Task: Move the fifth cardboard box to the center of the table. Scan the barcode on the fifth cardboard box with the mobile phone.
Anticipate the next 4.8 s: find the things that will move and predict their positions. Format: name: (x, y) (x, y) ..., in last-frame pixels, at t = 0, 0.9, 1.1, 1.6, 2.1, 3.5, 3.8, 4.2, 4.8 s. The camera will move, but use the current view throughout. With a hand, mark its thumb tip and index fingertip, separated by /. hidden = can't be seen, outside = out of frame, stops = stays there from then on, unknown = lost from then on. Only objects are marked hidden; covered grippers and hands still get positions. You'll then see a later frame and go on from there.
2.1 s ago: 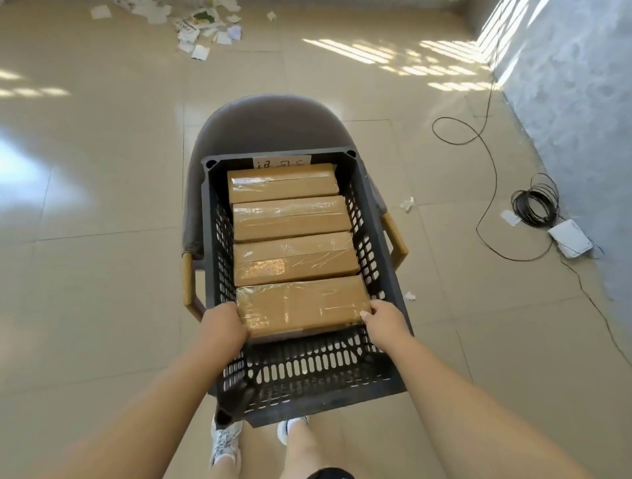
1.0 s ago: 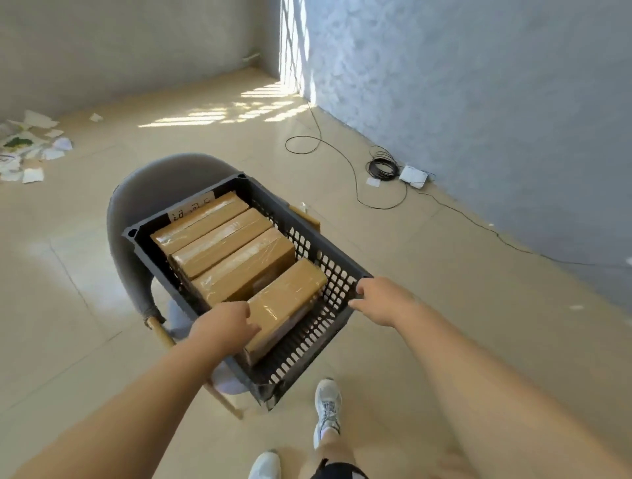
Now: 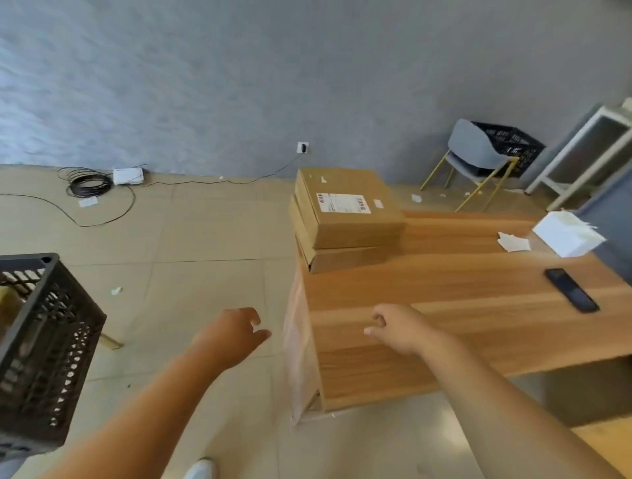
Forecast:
cardboard box with shipping label and white scuffs: (348, 205) (348, 205) (347, 202) (382, 185) (467, 244) (493, 264) stops
black mobile phone scanner: (571, 289) (571, 289) (571, 289) (571, 289) (571, 289) (571, 289) (565, 288) (554, 295) (557, 256)
left hand: (270, 327)/(259, 320) (332, 218)/(309, 223) (332, 212)/(327, 220) (376, 200)/(355, 198) (450, 229)/(444, 223) (515, 265)/(507, 261) (534, 281)/(519, 265) (537, 280)/(517, 265) (518, 286)/(509, 278)
right hand: (362, 327)/(371, 316) (410, 219)/(416, 217) (399, 210)/(403, 208) (429, 214)/(428, 207) (502, 239)/(506, 232) (551, 268)/(549, 269) (569, 286)/(579, 279) (554, 297)/(571, 286) (566, 266)/(565, 247)

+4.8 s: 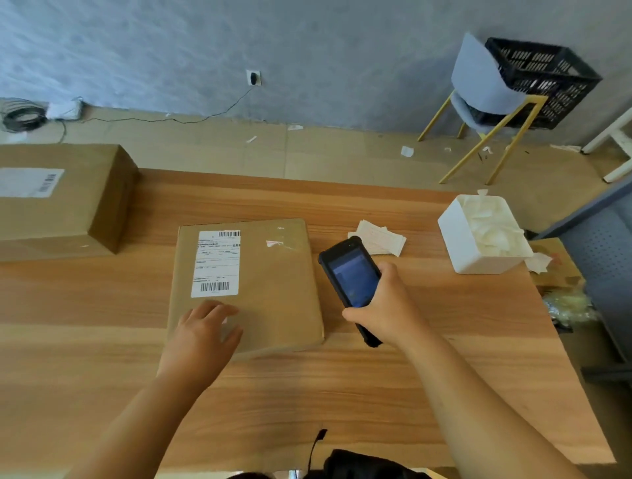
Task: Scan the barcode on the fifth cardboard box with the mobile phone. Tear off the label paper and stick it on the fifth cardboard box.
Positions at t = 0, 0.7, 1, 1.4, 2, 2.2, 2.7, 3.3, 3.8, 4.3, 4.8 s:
black mobile phone scanner: (357, 286) (282, 309) (285, 311) (356, 319) (402, 340) (399, 337) (401, 343) stops
white sticker label with red print: (381, 238) (381, 238) (381, 238) (381, 238) (381, 238) (381, 238) (381, 238) (384, 235) (388, 250) (358, 239) (281, 267)
left hand: (238, 332)/(235, 316) (196, 339)/(178, 310) (197, 339)/(180, 310) (233, 333)/(236, 314) (297, 312)/(298, 295) (302, 303)/(300, 287) (308, 268)/(302, 251) (318, 254)/(301, 248) (309, 270)/(301, 248) (308, 263)/(306, 256) (248, 267)/(252, 264)
right hand: (341, 312)/(367, 274) (295, 339)/(295, 295) (297, 342)/(301, 299) (338, 338)/(371, 316) (380, 349)/(418, 337) (375, 339)/(417, 328) (398, 249)/(406, 258) (400, 244)/(404, 240) (410, 243)/(407, 244) (382, 236)/(381, 233) (307, 258)/(306, 249)

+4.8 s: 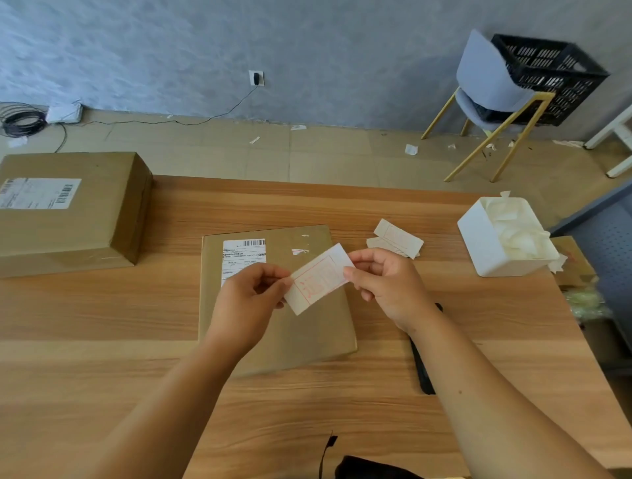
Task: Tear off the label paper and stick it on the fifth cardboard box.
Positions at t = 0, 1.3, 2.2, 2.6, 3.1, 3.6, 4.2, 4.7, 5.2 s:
white sticker label with red print: (319, 278) (344, 286) (328, 271) (311, 294) (362, 277) (473, 285) (564, 283) (572, 286) (534, 283)
pale label backing paper: hidden hidden hidden hidden (320, 276) (356, 282) (548, 230) (528, 247) (528, 247)
left hand: (284, 280)/(289, 277) (297, 276)/(304, 283) (300, 264)/(304, 270) (307, 272)/(313, 278) (290, 277)/(291, 283) (350, 270)/(351, 261) (535, 222)/(538, 223) (504, 255)/(512, 245) (484, 278)/(482, 283)
right hand: (345, 270)/(343, 260) (331, 270)/(334, 260) (339, 248)/(350, 238) (311, 268)/(304, 269) (385, 277)/(375, 281) (506, 287)/(497, 288) (578, 279)/(574, 289) (581, 286)/(583, 293) (544, 292)/(545, 293)

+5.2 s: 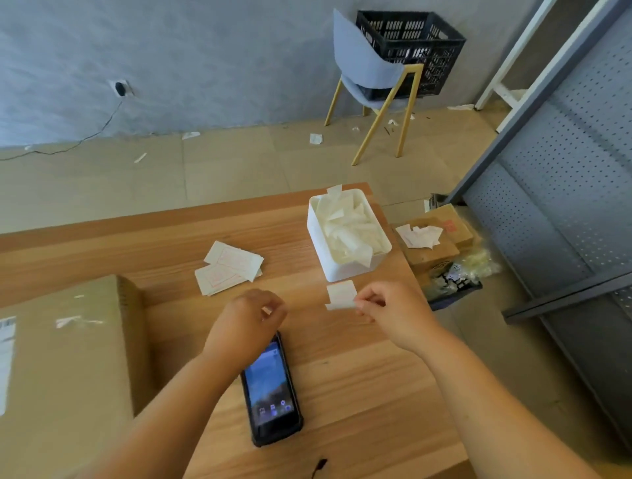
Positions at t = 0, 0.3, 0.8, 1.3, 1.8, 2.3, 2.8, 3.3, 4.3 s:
cardboard box with shipping label and white scuffs: (69, 370) (69, 370) (69, 370) (69, 370) (69, 370) (69, 370) (69, 370) (69, 370) (42, 390)
white sticker label with red print: (342, 295) (227, 335) (65, 439) (2, 447) outside outside outside outside outside
left hand: (288, 303)/(287, 308) (184, 362)/(181, 372) (21, 432)/(21, 416) outside outside outside outside outside outside
right hand: (356, 302)/(352, 305) (246, 349)/(244, 343) (121, 426)/(82, 429) (65, 419)/(60, 419) outside outside/(6, 423) outside (39, 429)/(57, 402) (53, 297)/(79, 296)

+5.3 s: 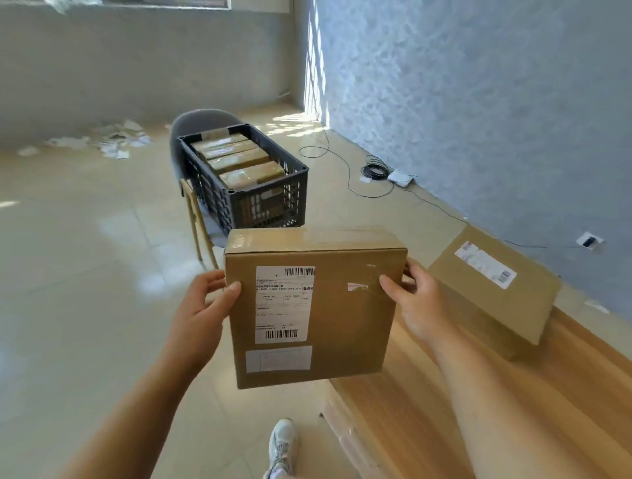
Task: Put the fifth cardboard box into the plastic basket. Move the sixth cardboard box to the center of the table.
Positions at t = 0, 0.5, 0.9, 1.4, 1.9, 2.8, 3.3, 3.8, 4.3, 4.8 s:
cardboard box with shipping label and white scuffs: (313, 306) (243, 184) (232, 148) (241, 133) (252, 146) (259, 163) (258, 180) stops
white sticker label with red print: (278, 359) (230, 218) (220, 173) (232, 152) (247, 160) hidden hidden hidden hidden hidden
left hand: (234, 280)/(233, 273) (189, 174)/(186, 176) (181, 121)/(186, 131) (199, 108)/(200, 119) (215, 125)/(214, 137) (235, 166)/(226, 165) (237, 181)/(231, 184) (231, 162)/(226, 164) (244, 160)/(245, 159) (296, 212)/(301, 211)
right hand: (381, 273)/(384, 254) (288, 154)/(288, 156) (270, 107)/(274, 121) (266, 96)/(273, 110) (268, 116)/(272, 128) (289, 153)/(291, 155) (281, 171)/(286, 175) (274, 153)/(279, 155) (285, 170)/(297, 175) (331, 247)/(344, 259)

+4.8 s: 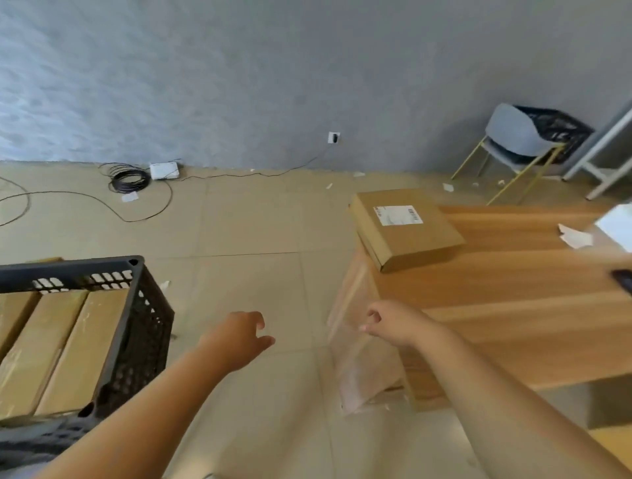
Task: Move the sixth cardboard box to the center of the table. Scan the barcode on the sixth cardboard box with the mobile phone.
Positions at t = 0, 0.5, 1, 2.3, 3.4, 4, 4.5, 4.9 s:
cardboard box with shipping label: (405, 228) (405, 228) (405, 228) (462, 274) (538, 252) (561, 273) (570, 271) (570, 271)
left hand: (275, 333)/(263, 322) (440, 362)/(426, 352) (437, 267)/(422, 253) (502, 294)/(473, 284) (544, 281)/(526, 265) (555, 282)/(534, 267) (600, 277)/(589, 270) (621, 275)/(596, 269)
right hand: (360, 325)/(367, 318) (528, 361)/(527, 351) (538, 300)/(534, 293) (543, 271)/(526, 255) (575, 264)/(566, 251) (596, 276)/(588, 261) outside (625, 298)/outside

